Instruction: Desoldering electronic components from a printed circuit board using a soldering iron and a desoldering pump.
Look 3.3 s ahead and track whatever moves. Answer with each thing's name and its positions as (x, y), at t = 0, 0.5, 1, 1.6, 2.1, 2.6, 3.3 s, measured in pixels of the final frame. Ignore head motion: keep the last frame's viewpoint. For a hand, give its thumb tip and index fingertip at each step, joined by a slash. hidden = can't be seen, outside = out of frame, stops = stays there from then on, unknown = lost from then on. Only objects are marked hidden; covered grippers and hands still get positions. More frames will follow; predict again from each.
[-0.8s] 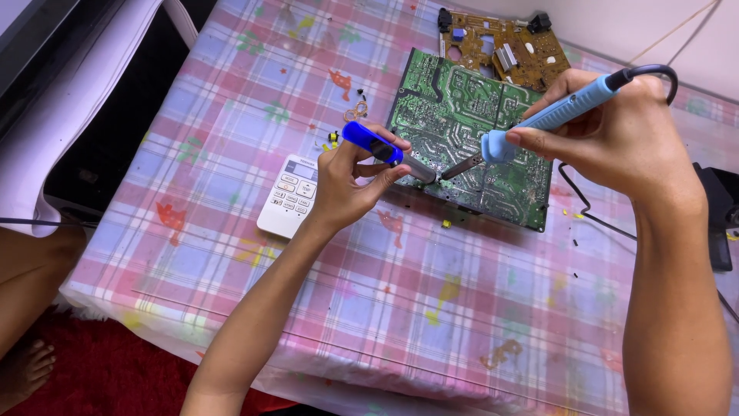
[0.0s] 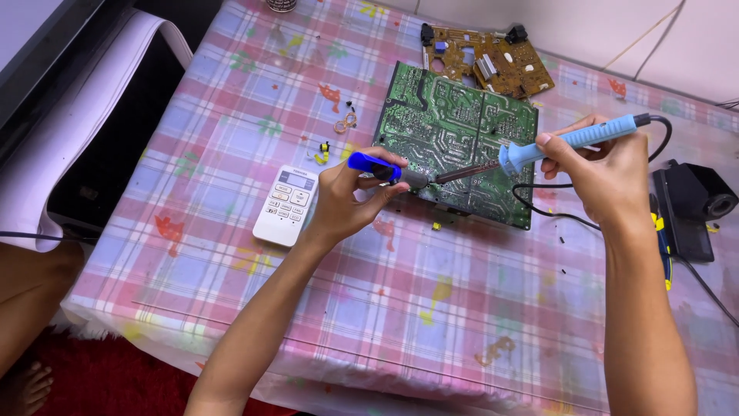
light blue soldering iron: (543, 150) (591, 170) (581, 186) (546, 212) (541, 202) (491, 130) (473, 124)
blue and gray desoldering pump: (389, 172) (433, 152) (393, 133) (320, 136) (315, 133) (301, 134) (319, 166)
left hand: (407, 187)/(393, 162) (445, 177)/(444, 137) (410, 153)/(399, 121) (342, 135)/(324, 126) (336, 129)/(320, 121) (321, 129)/(318, 122) (317, 147)/(321, 142)
right hand: (539, 137)/(548, 147) (603, 154)/(614, 169) (601, 180)/(610, 187) (563, 206)/(567, 215) (557, 192)/(564, 202) (476, 137)/(496, 136) (461, 141)/(475, 127)

